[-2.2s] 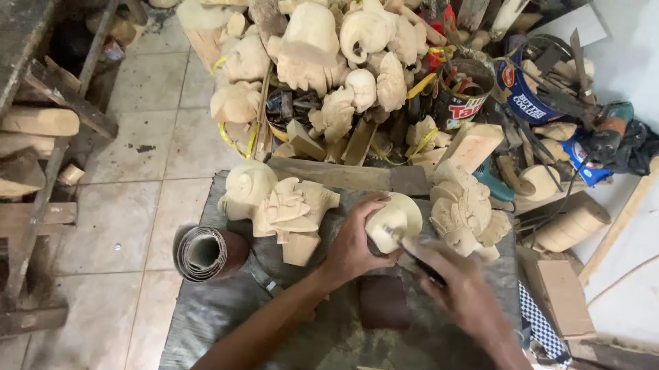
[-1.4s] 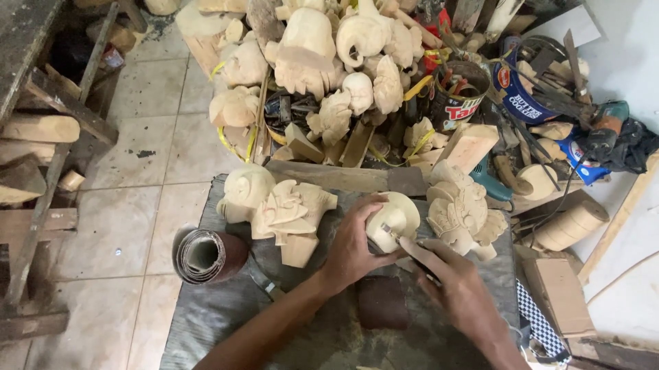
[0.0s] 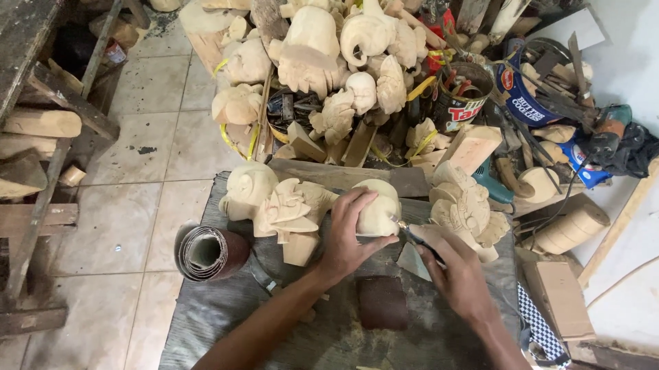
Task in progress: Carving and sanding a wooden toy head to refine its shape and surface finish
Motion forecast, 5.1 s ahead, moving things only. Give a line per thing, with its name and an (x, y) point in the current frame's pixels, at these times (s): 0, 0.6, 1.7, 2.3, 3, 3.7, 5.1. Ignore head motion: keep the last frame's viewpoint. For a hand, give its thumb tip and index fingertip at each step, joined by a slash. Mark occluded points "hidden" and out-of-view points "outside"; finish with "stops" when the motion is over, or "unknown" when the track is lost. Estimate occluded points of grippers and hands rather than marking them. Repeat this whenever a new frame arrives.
black rotary carving tool: (424, 246) (428, 252) (430, 252) (434, 246) (429, 248) (437, 243) (434, 245)
right hand: (419, 253)/(415, 226) (419, 262)/(404, 240) (425, 259)/(424, 235) (427, 252)/(426, 232) (427, 251)/(415, 232) (432, 251)/(427, 229) (426, 250)/(422, 228)

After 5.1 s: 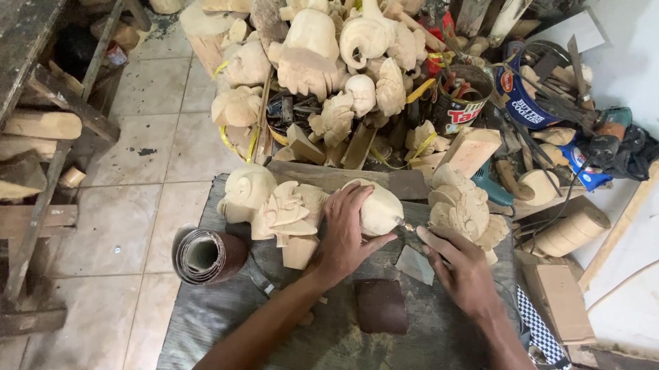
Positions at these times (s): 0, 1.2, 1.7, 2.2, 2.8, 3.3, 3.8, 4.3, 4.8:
pale carved wooden toy head: (377, 209) (377, 209) (378, 209) (379, 214) (380, 219) stops
black rotary carving tool: (435, 247) (428, 253) (425, 256) stops
left hand: (399, 237)/(370, 189) (390, 232)/(371, 187) (385, 235)/(370, 188) (387, 236)/(364, 187) (392, 239)/(369, 196) stops
right hand: (427, 252)/(423, 230) (423, 255)/(412, 234) (417, 258)/(404, 237) (420, 263)/(405, 243) (422, 260)/(411, 241) (420, 265)/(407, 246) (422, 259)/(408, 236) (423, 255)/(412, 235) (422, 261)/(411, 239)

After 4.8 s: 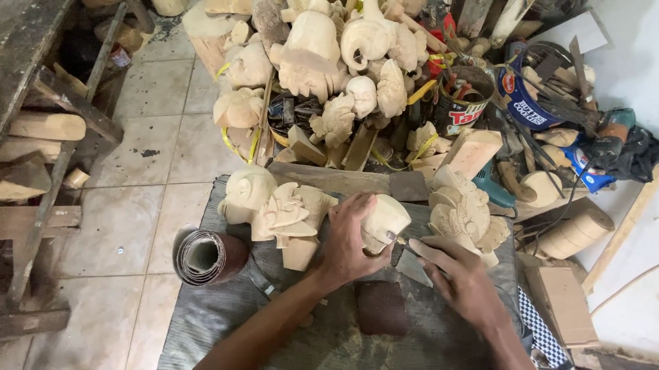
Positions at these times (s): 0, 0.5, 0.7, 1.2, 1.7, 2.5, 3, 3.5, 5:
black rotary carving tool: (428, 261) (442, 255) (436, 256) (432, 257) (428, 260) (433, 255) (427, 257) (431, 254) (440, 255)
left hand: (392, 242)/(373, 199) (392, 243)/(376, 201) (392, 244)/(376, 201) (393, 242)/(375, 198) (390, 242)/(375, 198) (391, 242)/(373, 199) (391, 237)/(366, 192) (396, 240)/(372, 194) (405, 253)/(384, 199)
right hand: (422, 263)/(410, 242) (432, 258)/(428, 237) (427, 259)/(419, 237) (426, 259)/(416, 236) (425, 260)/(409, 239) (424, 257)/(418, 233) (420, 259)/(411, 238) (426, 257)/(414, 234) (430, 256)/(424, 230)

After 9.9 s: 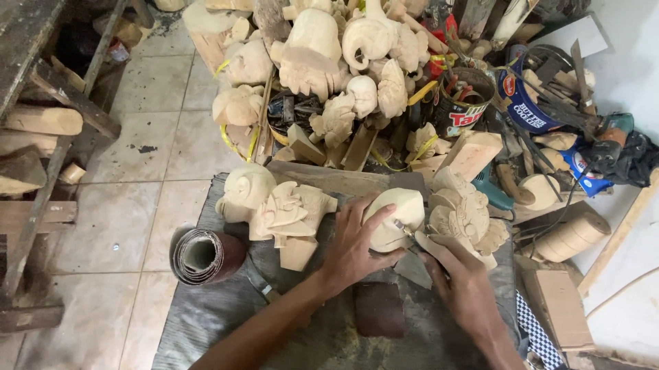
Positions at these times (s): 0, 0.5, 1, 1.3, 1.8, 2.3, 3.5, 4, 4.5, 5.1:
black rotary carving tool: (430, 258) (435, 256) (433, 256) (432, 255) (429, 257) (431, 258) (429, 258) (433, 258) (443, 250) (427, 255)
left hand: (403, 251)/(392, 205) (404, 252)/(393, 206) (407, 257)/(384, 198) (405, 253)/(384, 198) (405, 254)/(386, 199) (405, 255)/(386, 199) (407, 253)/(388, 201) (403, 253)/(385, 199) (401, 252)/(379, 198) (394, 242)/(365, 191)
right hand: (423, 262)/(422, 240) (426, 260)/(422, 236) (423, 259)/(423, 239) (423, 256)/(421, 236) (420, 259)/(418, 233) (425, 259)/(421, 236) (428, 265)/(426, 243) (427, 263)/(424, 240) (434, 249)/(434, 225) (423, 260)/(415, 233)

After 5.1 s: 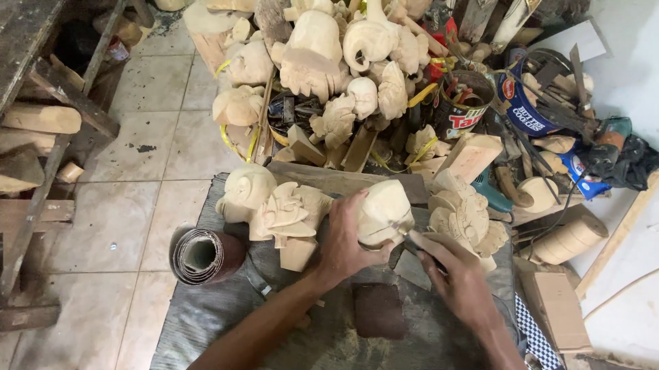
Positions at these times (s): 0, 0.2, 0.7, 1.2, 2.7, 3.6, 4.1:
left hand: (393, 241)/(365, 190) (390, 240)/(368, 190) (394, 246)/(367, 189) (393, 246)/(365, 190) (397, 250)/(377, 200) stops

